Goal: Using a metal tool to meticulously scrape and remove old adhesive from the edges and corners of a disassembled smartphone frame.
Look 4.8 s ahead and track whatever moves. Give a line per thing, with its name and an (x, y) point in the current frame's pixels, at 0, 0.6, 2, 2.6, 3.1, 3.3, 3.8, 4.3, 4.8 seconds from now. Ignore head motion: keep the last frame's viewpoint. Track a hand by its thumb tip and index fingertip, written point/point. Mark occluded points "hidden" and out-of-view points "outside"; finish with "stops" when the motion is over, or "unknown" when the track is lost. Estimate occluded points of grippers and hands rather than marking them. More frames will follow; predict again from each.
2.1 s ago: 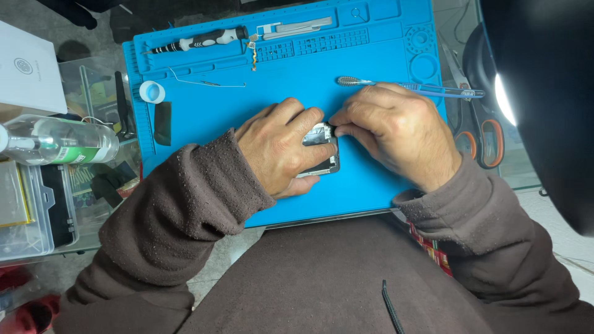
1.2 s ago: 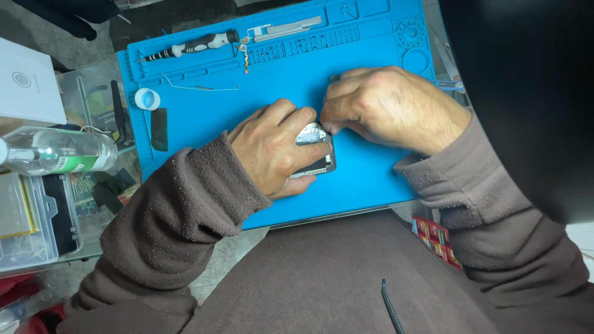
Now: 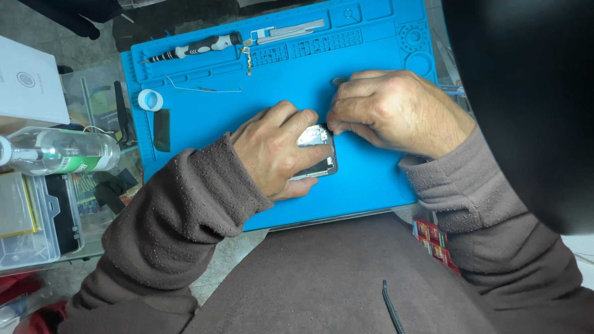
clear and purple toothbrush: (448, 90) (448, 90) (448, 90) (448, 90) (388, 91) (391, 88) (384, 184) (361, 177) (360, 171)
small metal scraper bit: (326, 127) (320, 130) (366, 87) stops
short thin antenna wire: hidden hidden hidden (364, 57) (348, 73) stops
left hand: (313, 186)/(329, 153) (312, 187)/(328, 156) (313, 189)/(327, 156) (313, 187)/(327, 156) (312, 190)/(330, 157) (310, 192)/(330, 163) (305, 203)/(326, 175) stops
right hand: (332, 131)/(334, 132) (334, 135)/(325, 138) (359, 81)/(362, 74) (365, 62)/(373, 64) (376, 103)/(388, 89) (381, 93)/(390, 86) (411, 188)/(383, 180) (390, 177)/(360, 171) (389, 173)/(358, 168)

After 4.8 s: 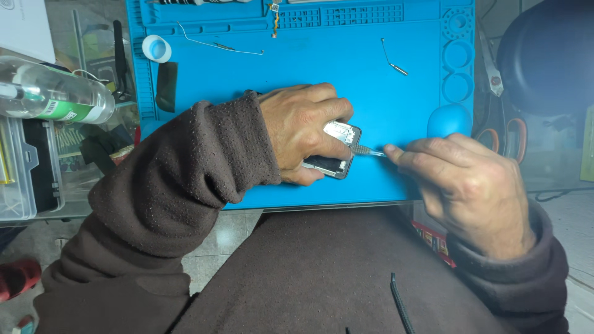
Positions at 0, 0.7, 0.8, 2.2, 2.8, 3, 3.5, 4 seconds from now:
smartphone frame: (304, 137) (304, 137) (304, 138) (317, 149) (359, 302) (303, 159) (305, 154) (296, 154)
clear and purple toothbrush: (404, 159) (406, 151) (403, 159) (448, 152) (450, 152) (448, 147) (438, 145) (439, 143)
left hand: (321, 186)/(349, 161) (322, 184)/(350, 161) (320, 185)/(348, 161) (355, 189)/(372, 175) outside/(428, 328) (337, 190)/(357, 164) (343, 196)/(350, 135) (297, 215)/(272, 123)
right hand: (421, 165)/(390, 155) (401, 153)/(397, 150) (404, 151)/(400, 153) (435, 145)/(430, 143) (446, 150)/(435, 144) (441, 147)/(435, 143) (433, 142)/(434, 140) (434, 142)/(435, 140)

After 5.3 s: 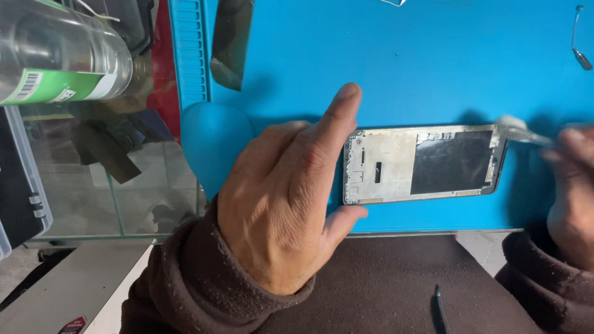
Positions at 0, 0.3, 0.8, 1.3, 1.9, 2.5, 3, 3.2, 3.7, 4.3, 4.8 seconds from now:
smartphone frame: (423, 164) (421, 159) (424, 157) (429, 157) (437, 163) (438, 163) (437, 168) (435, 166) (442, 163) stops
clear and purple toothbrush: (566, 146) (565, 144) (562, 140) (559, 135) (568, 90) (565, 80) stops
left hand: (369, 227)/(348, 109) (363, 223)/(344, 107) (377, 212)/(339, 111) (363, 208)/(355, 116) (362, 209)/(362, 115) (364, 213)/(367, 119) (360, 212)/(368, 121) (361, 212)/(368, 121) (363, 210)/(375, 115) (365, 213)/(380, 115) (364, 213)/(375, 118)

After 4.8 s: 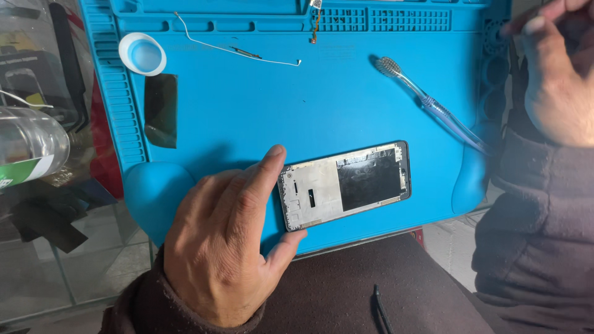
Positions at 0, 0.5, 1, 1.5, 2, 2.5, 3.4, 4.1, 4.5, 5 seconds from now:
smartphone frame: (345, 186) (331, 190) (331, 187) (326, 185) (318, 183) (317, 183) (318, 183) (322, 183) (313, 184) (313, 184)
small metal scraper bit: hidden (390, 158) (353, 155) (329, 164) (314, 164) (313, 164) (310, 164) (306, 164) (301, 166) (298, 167)
left hand: (300, 235)/(279, 160) (303, 232)/(274, 167) (306, 238)/(290, 181) (294, 207)/(297, 178) (289, 199)/(292, 175) (289, 197)/(290, 175) (289, 193)/(290, 174) (301, 206)/(293, 178) (287, 206)/(285, 195) (282, 201)/(278, 207)
right hand: (533, 23)/(534, 31) (408, 153)/(402, 157) (367, 148)/(369, 153) (340, 158)/(348, 161) (327, 161)/(337, 165) (325, 161)/(340, 169) (321, 162)/(336, 170) (317, 163)/(333, 171) (313, 163)/(329, 172) (314, 164)/(326, 168)

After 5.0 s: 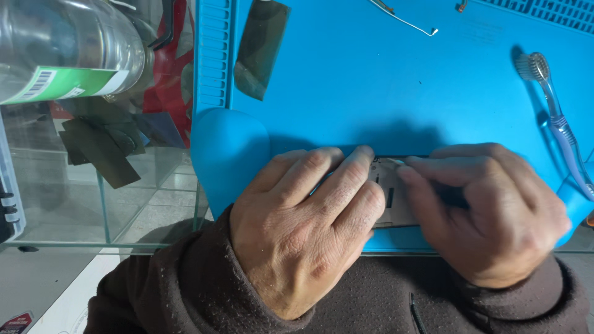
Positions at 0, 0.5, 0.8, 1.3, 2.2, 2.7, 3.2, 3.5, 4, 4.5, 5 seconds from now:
smartphone frame: (432, 190) (435, 189) (439, 190) (442, 189) (443, 189) (445, 190) (444, 190) (447, 188) (447, 189) (437, 191) (460, 208)
small metal scraper bit: (397, 161) (451, 162) (453, 162) (446, 161) (432, 160) (437, 161) (487, 159) (488, 159) (491, 156) (461, 208) (441, 239)
left hand: (383, 199)/(372, 203) (379, 240)/(396, 173) (379, 235)/(405, 171) (396, 224)/(411, 171) (389, 219)/(410, 169) (389, 216)/(411, 169) (382, 220)/(408, 171) (378, 223)/(412, 168) (377, 230)/(412, 167) (377, 242)/(389, 158) (404, 216)/(419, 191)
right hand: (409, 161)/(424, 170) (465, 160)/(472, 172) (465, 160)/(471, 171) (456, 158)/(468, 164) (443, 161)/(458, 175) (445, 162)/(459, 177) (499, 156)/(505, 171) (504, 162)/(508, 169) (504, 159)/(509, 167) (473, 212)/(476, 206) (459, 228)/(455, 240)

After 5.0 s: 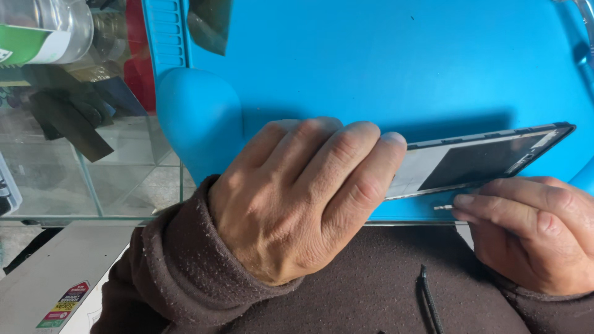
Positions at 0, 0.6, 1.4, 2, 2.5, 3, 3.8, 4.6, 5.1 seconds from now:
smartphone frame: (450, 167) (462, 180) (441, 164) (458, 189) (447, 177) (448, 171) (465, 193) (470, 202) (477, 202)
small metal scraper bit: (445, 207) (439, 204) (442, 206) (435, 209) (426, 211) (448, 209) (479, 207) hidden hidden
left hand: (388, 180)/(402, 149) (393, 198)/(409, 167) (361, 218)/(383, 135) (386, 209)/(409, 175) (382, 191)/(403, 160) (384, 196)/(403, 158) (419, 245)/(433, 213) (403, 242)/(434, 228) (405, 245)/(438, 227)
right hand: (466, 193)/(460, 207) (452, 208)/(460, 201) (453, 209)/(460, 204) (453, 204)/(454, 205) (443, 226)/(440, 213) (459, 231)/(440, 212) (496, 201)/(499, 214) (507, 196)/(509, 219) (495, 204)/(488, 224)

